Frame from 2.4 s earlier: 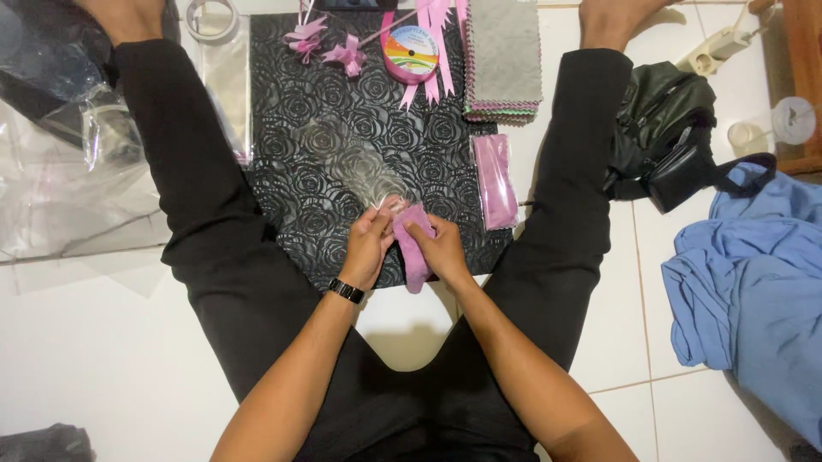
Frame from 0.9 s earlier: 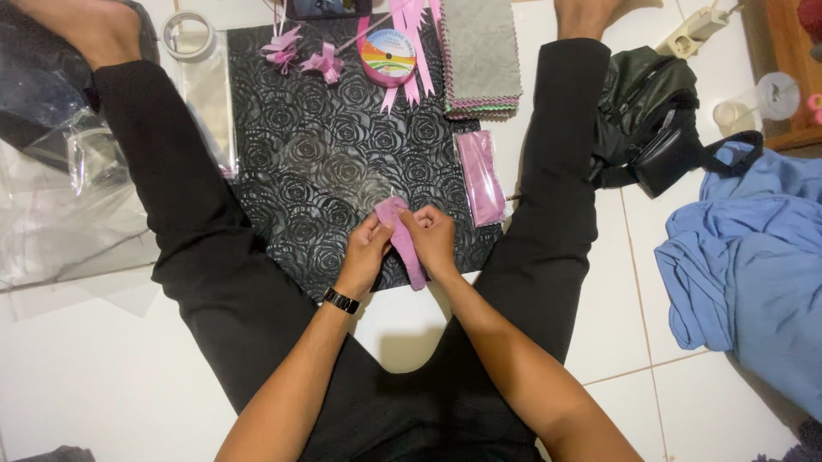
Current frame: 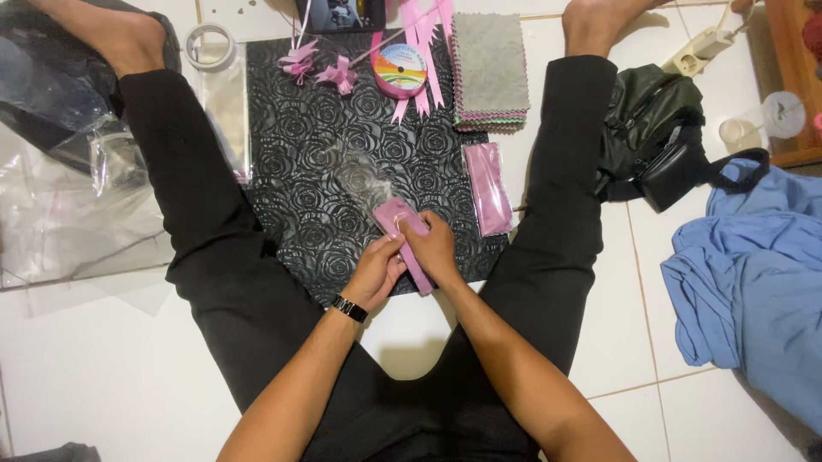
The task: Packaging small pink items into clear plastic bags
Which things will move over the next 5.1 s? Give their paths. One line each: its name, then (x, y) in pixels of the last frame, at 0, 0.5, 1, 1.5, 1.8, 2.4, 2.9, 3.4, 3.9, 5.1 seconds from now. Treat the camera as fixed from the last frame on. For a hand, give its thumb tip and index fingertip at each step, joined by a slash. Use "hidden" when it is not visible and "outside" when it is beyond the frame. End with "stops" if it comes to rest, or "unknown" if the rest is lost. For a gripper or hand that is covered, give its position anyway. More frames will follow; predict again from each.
pink cloth with zigzag edges: (406, 244) (395, 225) (386, 206) (370, 193) (378, 201) (414, 201) (413, 238) (415, 246) (405, 258) (460, 203)
clear plastic bag: (363, 184) (371, 200) (379, 196) (369, 193) (378, 202) (414, 201) (416, 226) (418, 231) (405, 254) (459, 200)
left hand: (404, 237)/(411, 230) (401, 242)/(407, 236) (400, 234)/(405, 234) (382, 228)/(387, 229) (382, 232)/(399, 229) (407, 241)/(372, 178) (426, 218)/(419, 197) (407, 219)/(401, 230) (401, 215)/(390, 223) (463, 215)/(463, 188)
right hand: (401, 223)/(411, 224) (399, 224)/(409, 224) (407, 228)/(413, 222) (422, 236)/(412, 209) (405, 242)/(397, 236) (430, 218)/(428, 209) (440, 209)/(434, 204) (433, 229)/(437, 219) (420, 245)/(420, 234) (495, 190)/(498, 171)

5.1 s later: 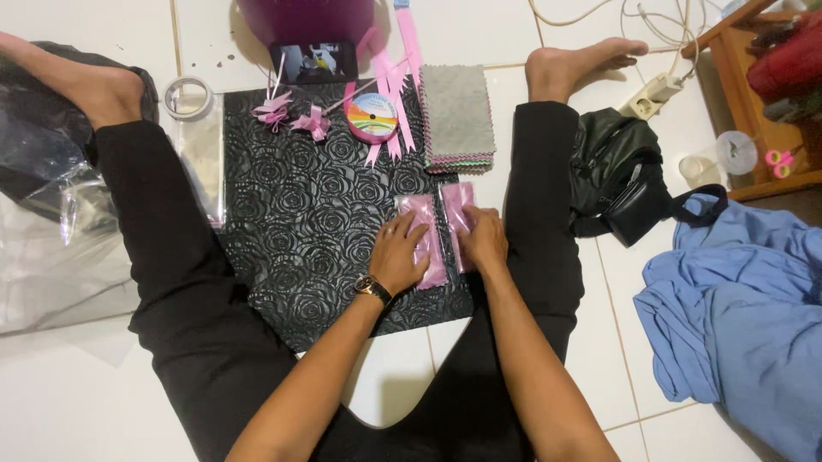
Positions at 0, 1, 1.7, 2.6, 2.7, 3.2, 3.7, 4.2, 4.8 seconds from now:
pink and grey cloth: (457, 112) (457, 112) (370, 199) (341, 241) (343, 239) (339, 233) (334, 238) (329, 240) (336, 295)
left hand: (428, 253)/(427, 226) (359, 274)/(362, 266) (376, 270)/(340, 214) (311, 267)/(309, 261) (312, 253)/(309, 247) (297, 231)/(281, 224) (315, 238)/(299, 231) (312, 240)/(295, 227) (337, 302)/(346, 286)
right hand: (459, 227)/(463, 209) (435, 155)/(435, 152) (400, 218)/(398, 225) (380, 253)/(376, 247) (380, 241)/(379, 234) (375, 230)/(385, 216) (358, 236)/(355, 238) (357, 246)/(356, 242) (336, 314)/(320, 280)

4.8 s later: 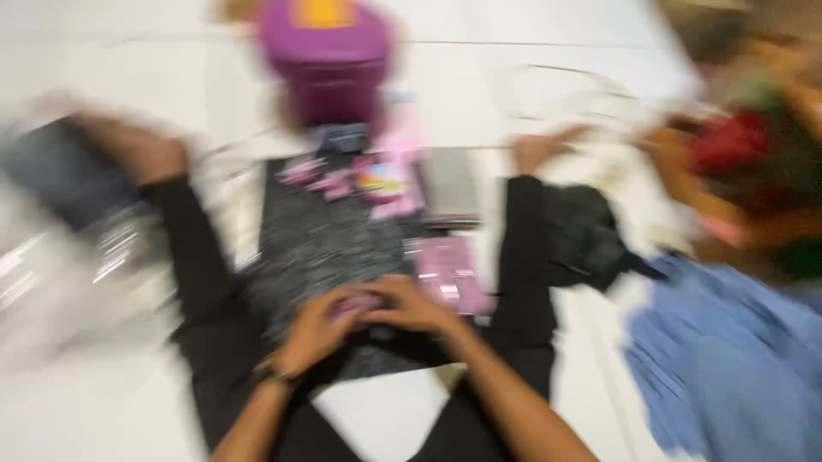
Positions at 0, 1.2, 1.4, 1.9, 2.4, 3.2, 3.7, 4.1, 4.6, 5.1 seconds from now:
pink and grey cloth: (360, 305) (416, 310) (413, 314) (409, 289) (406, 287) (390, 311) (376, 325) (377, 323) (381, 325) (379, 318)
clear plastic bag: hidden (76, 389) (118, 429) (126, 424) (153, 360) (328, 283) (323, 277) (333, 272) (345, 268) (342, 273)
left hand: (361, 310)/(369, 297) (63, 427)/(48, 418) (65, 442)/(33, 429) (128, 441)/(117, 449) (134, 357)/(139, 325) (330, 281)/(327, 279) (339, 280)/(336, 286) (348, 284)/(355, 274) (367, 294)/(367, 277) (367, 299)/(367, 286)
right hand: (361, 319)/(348, 290) (414, 295)/(426, 308) (411, 297)/(426, 308) (414, 290)/(423, 302) (409, 285)/(418, 276) (387, 301)/(388, 297) (373, 309)/(375, 312) (372, 309)/(377, 306) (383, 302)/(384, 302) (374, 301)/(385, 288)

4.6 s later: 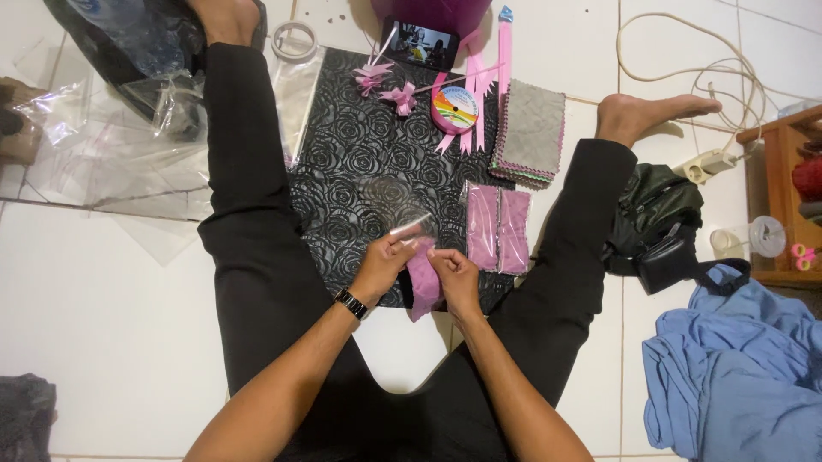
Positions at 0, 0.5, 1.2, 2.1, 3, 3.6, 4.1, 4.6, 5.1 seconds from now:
pink and grey cloth: (423, 277) (423, 270) (428, 271) (431, 268) (427, 262) (424, 251) (425, 240) stops
clear plastic bag: (398, 210) (394, 215) (404, 221) (404, 213) (408, 215) (409, 219) (417, 222) (422, 226) (429, 243)
left hand: (418, 243)/(419, 225) (414, 248)/(416, 235) (420, 259)/(426, 252) (435, 280)/(436, 252) (411, 251)/(418, 246) (424, 265)/(431, 258) (427, 271)/(434, 265) (432, 279)/(439, 277) (416, 249)/(422, 238)
right hand: (430, 255)/(430, 255) (423, 252)/(435, 241) (422, 254)/(428, 251) (431, 250)/(434, 258) (422, 263)/(425, 265) (429, 257)/(433, 259) (431, 255)/(436, 254) (442, 251)/(445, 261) (478, 238)/(471, 227)

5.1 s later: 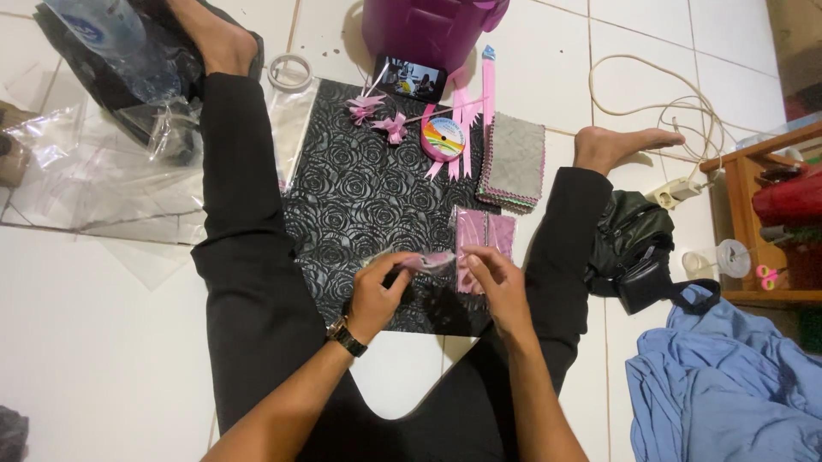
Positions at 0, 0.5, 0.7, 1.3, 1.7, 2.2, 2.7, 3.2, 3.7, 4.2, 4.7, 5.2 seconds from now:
pink and grey cloth: (424, 263) (380, 262) (364, 260) (354, 277) (360, 278) (343, 261) (344, 219) (373, 271) (454, 251) (481, 267) (482, 273) (513, 252)
clear plastic bag: (424, 263) (380, 262) (364, 260) (354, 277) (357, 281) (343, 261) (347, 217) (376, 265) (457, 245) (484, 255) (482, 273) (513, 252)
left hand: (411, 270)/(417, 259) (405, 265)/(409, 255) (405, 263)/(405, 256) (403, 265)/(400, 262) (412, 271)/(412, 269) (409, 269)/(410, 251) (384, 250)/(388, 242) (460, 258)/(460, 246) (439, 246)/(439, 242) (435, 249)/(438, 261) (453, 258)/(447, 248) (429, 282)/(431, 278)
right hand: (471, 258)/(463, 248) (427, 265)/(425, 252) (424, 265)/(425, 263) (422, 269)/(416, 265) (435, 280)/(442, 276) (435, 265)/(430, 263) (491, 222)/(491, 222) (505, 227)/(497, 218) (465, 257)/(455, 254) (468, 265)/(462, 256) (455, 273)/(457, 262) (508, 222)/(511, 231)

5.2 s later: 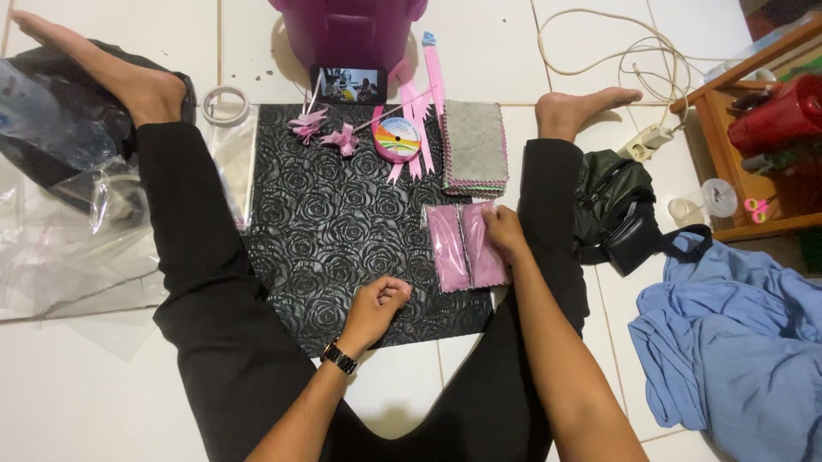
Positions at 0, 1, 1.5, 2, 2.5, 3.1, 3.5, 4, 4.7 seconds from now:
pink and grey cloth: (475, 141) (476, 136) (475, 137) (471, 135) (395, 295) (367, 245) (369, 239) (367, 235) (362, 240)
left hand: (406, 292)/(408, 287) (398, 289)/(398, 285) (399, 289)/(398, 287) (396, 269)/(397, 261) (399, 279)/(394, 265) (338, 266)/(337, 263) (331, 243)/(326, 242) (370, 239)/(367, 236) (347, 242)/(328, 235)
right hand: (483, 208)/(489, 216) (463, 176)/(461, 172) (460, 178)/(457, 172) (493, 135)/(497, 135) (408, 281)/(402, 254) (405, 258)/(402, 251) (407, 240)/(411, 240) (375, 237)/(377, 234) (389, 234)/(388, 234)

